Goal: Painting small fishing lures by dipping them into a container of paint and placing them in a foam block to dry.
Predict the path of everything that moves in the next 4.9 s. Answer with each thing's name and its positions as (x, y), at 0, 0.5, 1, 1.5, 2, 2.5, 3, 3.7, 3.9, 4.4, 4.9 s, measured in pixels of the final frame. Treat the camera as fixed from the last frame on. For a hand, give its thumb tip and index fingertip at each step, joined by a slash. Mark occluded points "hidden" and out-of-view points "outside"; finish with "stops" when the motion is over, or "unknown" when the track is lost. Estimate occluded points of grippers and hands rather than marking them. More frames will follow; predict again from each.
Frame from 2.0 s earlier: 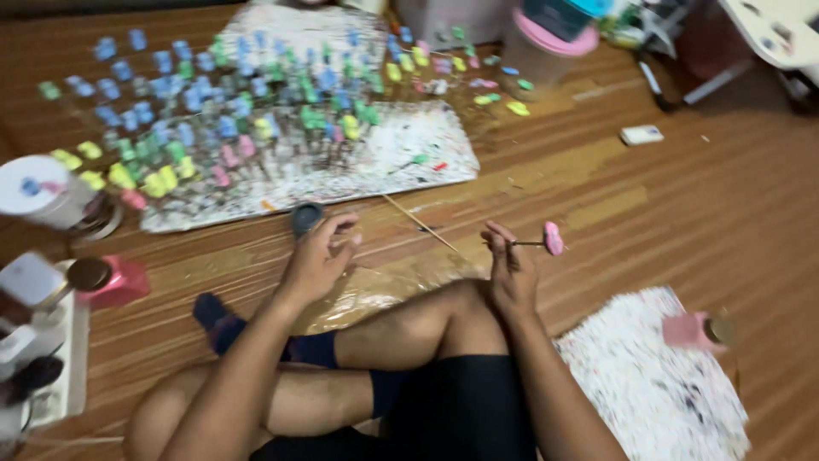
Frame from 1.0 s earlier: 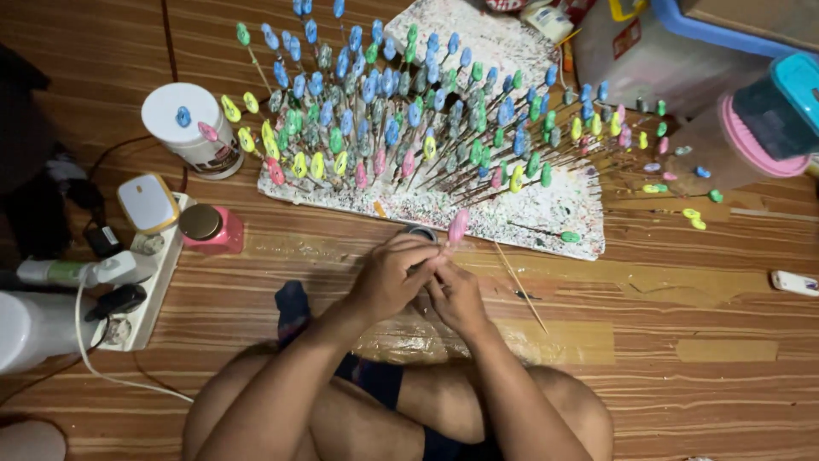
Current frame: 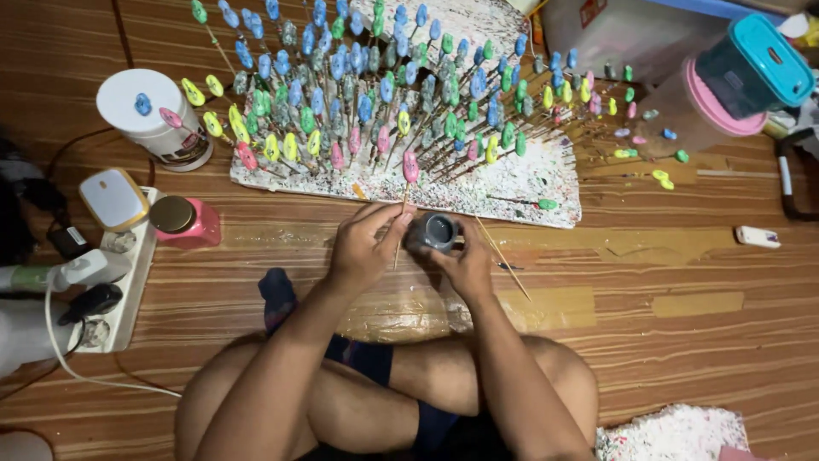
pink lure on a stick: (411, 168) (419, 174) (420, 173) (420, 175) (420, 171) (439, 174) (430, 193) (418, 197) (415, 197) (419, 201) (425, 224)
paint-crusted stick with a green end: (546, 204) (546, 204) (546, 204) (546, 204) (546, 204) (563, 212) (548, 247) (542, 234) (539, 234) (596, 230) (609, 289)
left hand: (409, 217)/(415, 211) (409, 221)/(417, 217) (414, 219)/(422, 215) (412, 221)/(422, 216) (411, 218)/(421, 213) (410, 217)/(423, 212) (408, 223)/(421, 213) (407, 216)/(420, 221) (406, 212)/(419, 217) (409, 217)/(420, 223) (420, 233)/(433, 233)
right hand: (422, 252)/(449, 221) (430, 260)/(451, 230) (432, 258)/(452, 225) (433, 255)/(451, 224) (457, 249)/(463, 223) (511, 201)/(504, 202) (469, 234)/(461, 235) (461, 235)/(456, 234) (460, 235)/(455, 234) (502, 225)/(489, 225) (487, 230)/(477, 221)

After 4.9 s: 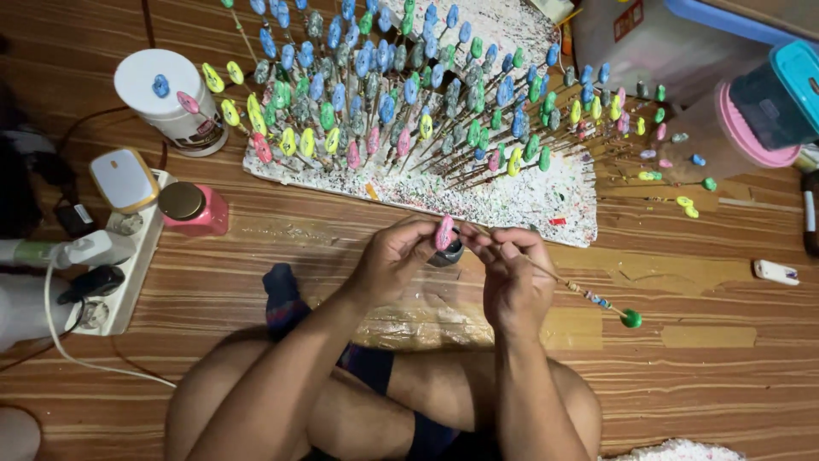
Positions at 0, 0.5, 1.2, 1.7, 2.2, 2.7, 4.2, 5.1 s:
pink lure on a stick: (444, 233) (439, 236) (438, 239) (437, 237) (406, 192) (409, 189) (432, 241) (428, 239)
paint-crusted stick with a green end: (630, 318) (620, 322) (618, 321) (621, 319) (609, 274) (555, 239) (610, 262) (613, 263)
left hand: (439, 242)/(451, 243) (441, 245)/(451, 249) (444, 247)/(452, 250) (445, 246)/(455, 248) (398, 199)/(421, 203) (400, 202)/(418, 202) (437, 239)/(452, 241) (429, 236)/(442, 247)
right hand: (508, 245)/(498, 234) (494, 252)/(490, 241) (489, 252)/(486, 243) (483, 256)/(480, 254) (501, 232)/(496, 230) (468, 240)/(464, 238) (488, 257)/(483, 254) (488, 255)/(484, 253)

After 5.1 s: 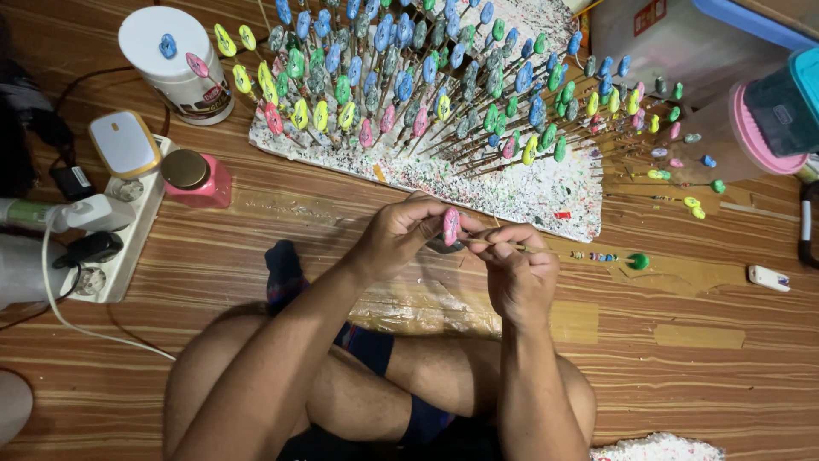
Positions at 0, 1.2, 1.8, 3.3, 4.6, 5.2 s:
pink lure on a stick: (450, 227) (461, 172) (485, 190) (528, 147) (501, 148) (511, 145)
paint-crusted stick with a green end: (637, 261) (580, 214) (567, 204) (587, 206) stops
left hand: (452, 223)/(464, 235) (427, 195)/(437, 191) (442, 206)/(446, 195) (487, 164)/(495, 159) (472, 165)/(476, 163) (478, 162)/(479, 157)
right hand: (504, 246)/(500, 244) (515, 201)/(517, 206) (510, 202)/(510, 201) (492, 191)/(499, 181) (484, 204)/(490, 193) (487, 204)/(494, 192)

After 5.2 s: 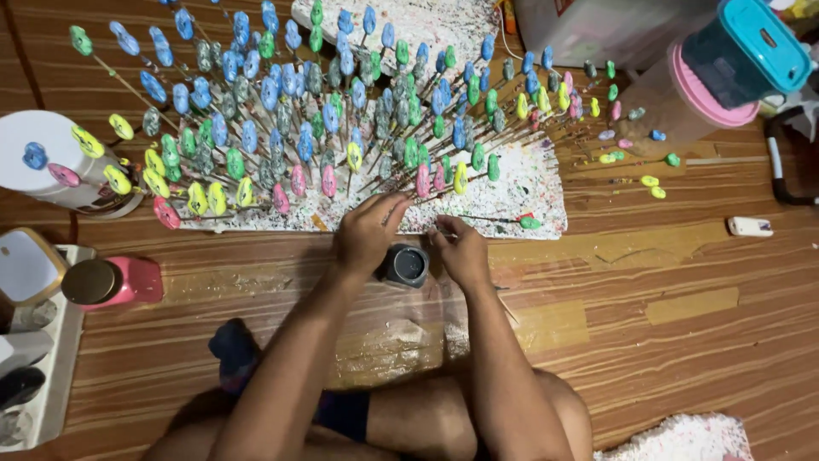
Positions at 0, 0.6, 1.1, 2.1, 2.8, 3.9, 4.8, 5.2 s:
pink lure on a stick: hidden outside outside outside (552, 360) (367, 293) (348, 302) (342, 304)
paint-crusted stick with a green end: (529, 223) (529, 223) (529, 223) (529, 223) (529, 223) (527, 237) (515, 271) (507, 274)
left hand: (405, 203)/(405, 198) (475, 284)/(470, 283) (662, 450)/(671, 425) (629, 439)/(646, 419) (362, 355)/(368, 325) (359, 315)/(365, 308) (351, 308)/(367, 290) (355, 306)/(371, 297)
right hand: (433, 236)/(439, 221) (527, 308)/(535, 292) outside outside (484, 347)/(487, 345) (468, 236)/(467, 236) (431, 286)/(425, 285) (425, 287)/(421, 296)

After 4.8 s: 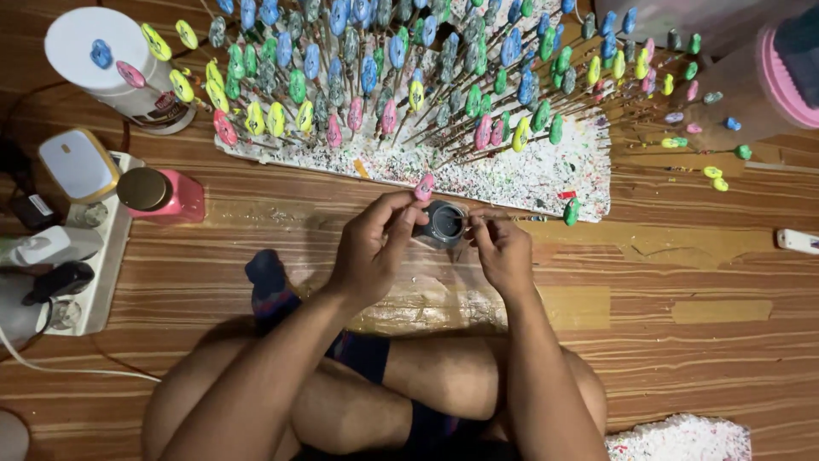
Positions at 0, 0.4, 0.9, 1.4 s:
pink lure on a stick: (425, 186) (422, 187) (418, 192) (426, 225)
paint-crusted stick with a green end: (571, 211) (563, 211) (607, 202) (658, 292)
left hand: (411, 213)/(427, 200) (416, 209)/(430, 206) (418, 212)/(430, 218) (424, 234)/(431, 243)
right hand: (476, 221)/(470, 220) (472, 220)/(466, 229) (493, 214)/(485, 213) (519, 233)/(498, 220)

